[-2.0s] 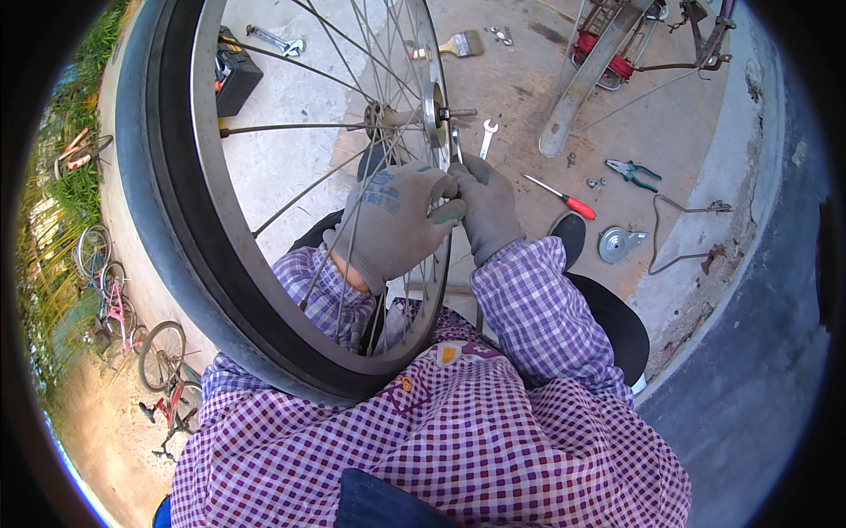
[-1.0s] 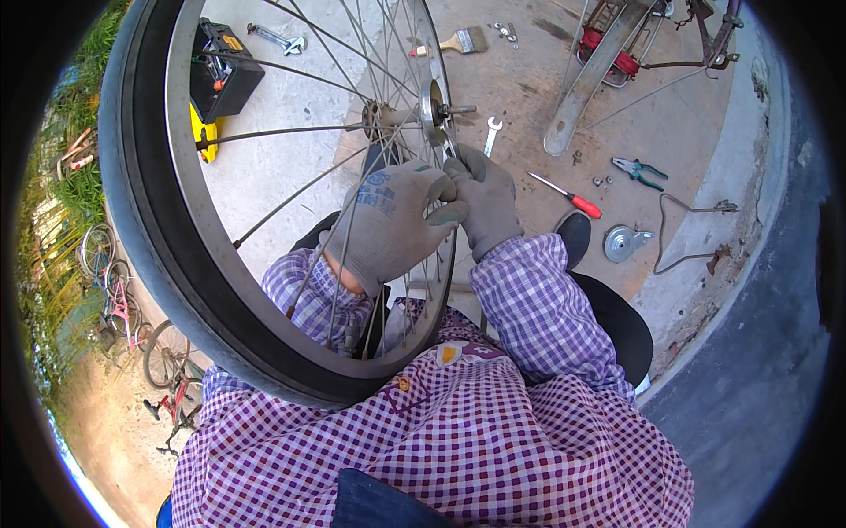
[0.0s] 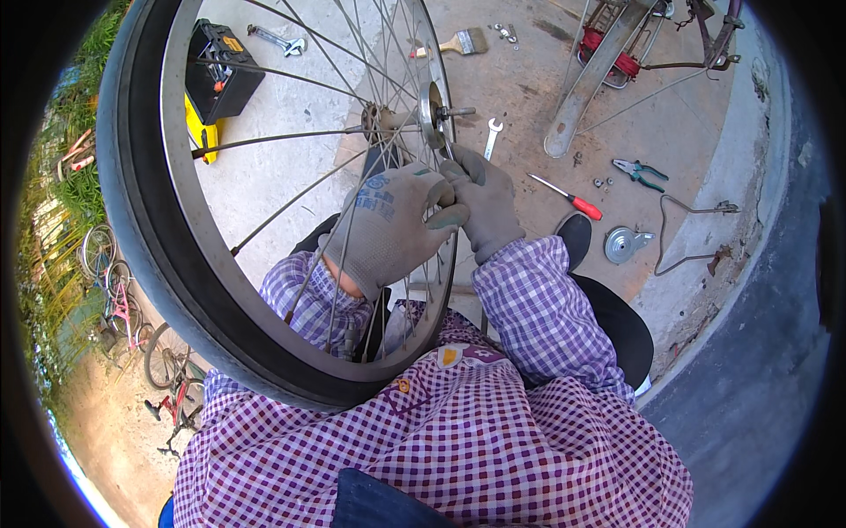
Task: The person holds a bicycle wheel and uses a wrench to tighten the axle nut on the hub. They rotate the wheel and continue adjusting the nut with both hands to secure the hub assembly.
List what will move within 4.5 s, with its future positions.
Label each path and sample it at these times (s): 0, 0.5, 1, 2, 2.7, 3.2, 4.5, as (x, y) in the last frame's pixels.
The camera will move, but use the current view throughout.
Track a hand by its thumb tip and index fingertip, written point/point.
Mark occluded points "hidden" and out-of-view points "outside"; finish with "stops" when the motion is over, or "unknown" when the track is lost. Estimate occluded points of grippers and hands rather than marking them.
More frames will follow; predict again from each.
silver open-end wrench: (451, 156) (454, 158) (453, 158) (453, 157) (455, 162) (454, 158) (460, 175)
left hand: (457, 218)/(441, 207) (454, 219)/(442, 206) (455, 219)/(443, 206) (456, 217)/(443, 206) (458, 221)/(446, 210) (458, 222)/(448, 208) (464, 243)/(439, 220)

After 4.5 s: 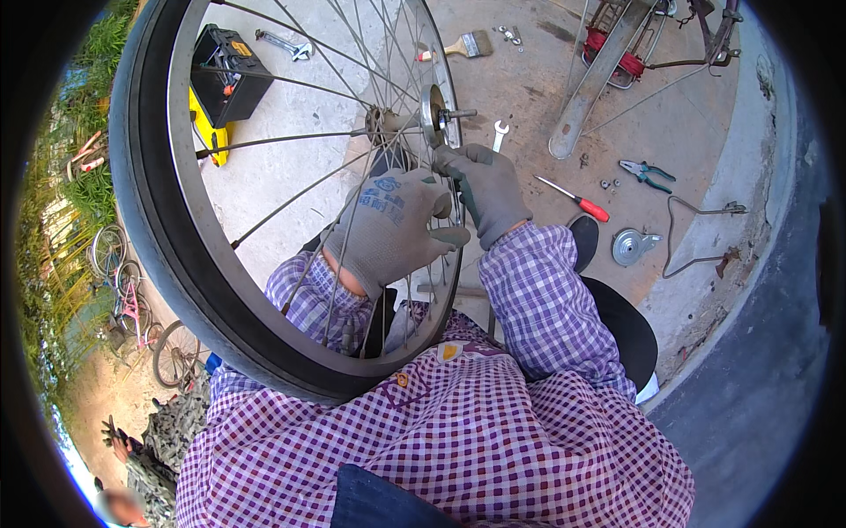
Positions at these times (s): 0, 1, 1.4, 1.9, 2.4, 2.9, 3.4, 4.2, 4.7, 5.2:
bicycle wheel: (385, 125) (399, 113) (403, 116) (420, 113) (426, 107) (414, 113) (412, 111) (403, 118) (384, 129) (386, 121)
silver open-end wrench: (452, 172) (456, 152) (462, 154) (486, 155) (490, 150) (477, 151) (478, 151) (468, 158) (455, 165) (456, 156)
left hand: (456, 238)/(431, 216) (466, 227)/(462, 199) (471, 234)/(468, 208) (483, 231)/(489, 205) (480, 224)/(497, 196) (470, 224)/(486, 198) (466, 231)/(489, 199) (454, 244)/(476, 210) (443, 252)/(469, 201) (443, 243)/(469, 192)
right hand: (440, 155)/(441, 164) (452, 139)/(452, 153) (504, 95)/(492, 128) (483, 89)/(481, 117) (484, 88)/(485, 115) (475, 93)/(476, 114) (477, 95)/(474, 107) (474, 101)/(467, 111) (452, 106)/(450, 120) (452, 100)/(450, 117)

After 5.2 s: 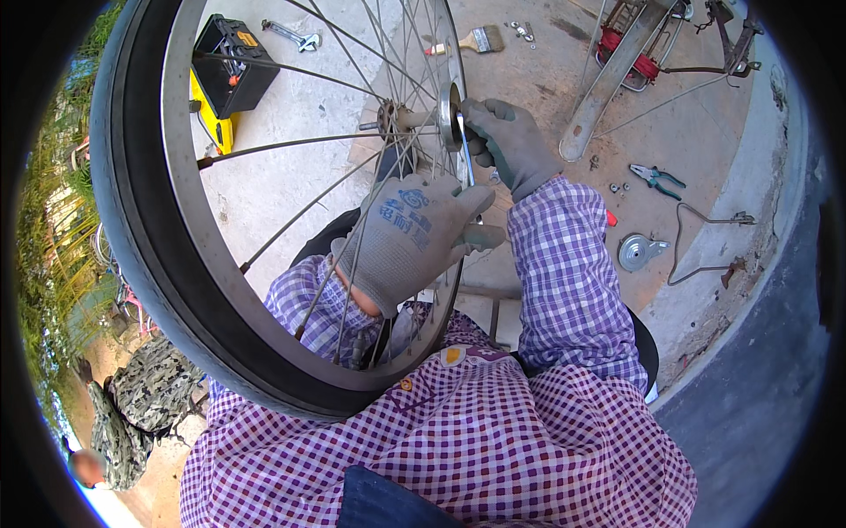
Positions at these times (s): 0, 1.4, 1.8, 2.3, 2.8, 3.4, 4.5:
bicycle wheel: (398, 121) (400, 119) (373, 132) (366, 129) (407, 117) (411, 129) (374, 113)
silver open-end wrench: (468, 158) (471, 157) (432, 167) (459, 158) (499, 120) (501, 127) (467, 106)
left hand: (454, 245)/(480, 194) (460, 238)/(483, 192) (440, 236)/(440, 215) (445, 221)/(439, 197) (474, 212)/(481, 189) (353, 213)/(365, 202) (344, 102)/(355, 115)
right hand: (463, 102)/(460, 119) (467, 96)/(466, 116) (434, 133)/(443, 170) (446, 157)/(442, 162) (474, 117)/(471, 117) (475, 121)/(471, 124) (436, 102)/(436, 108)

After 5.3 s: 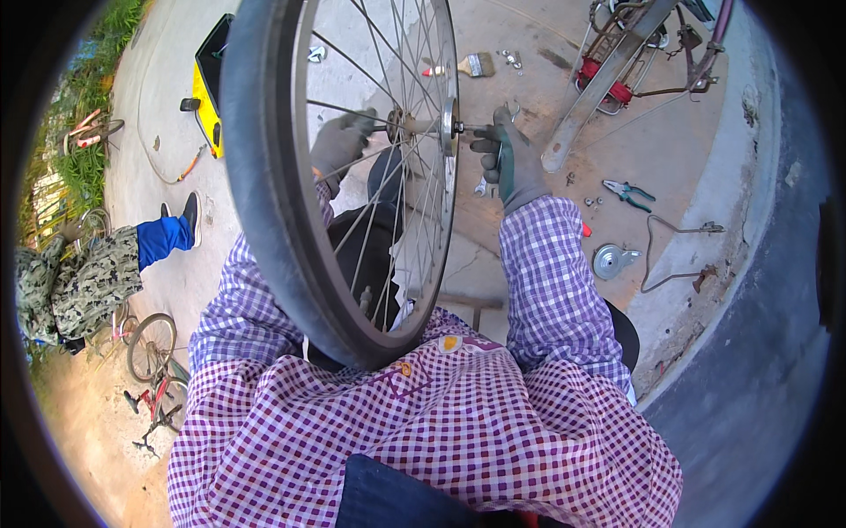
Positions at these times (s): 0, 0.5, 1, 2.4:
bicycle wheel: (408, 127) (431, 136) (475, 145) (713, 185)
silver open-end wrench: (504, 140) (511, 190) (629, 170) (721, 267)
left hand: (366, 108)/(367, 119) (412, 79)/(404, 61) (485, 97)/(454, 63) (759, 174)/(731, 119)
right hand: (497, 112)/(479, 135) (498, 169)/(494, 184) (637, 157)/(623, 154) (720, 272)/(722, 268)

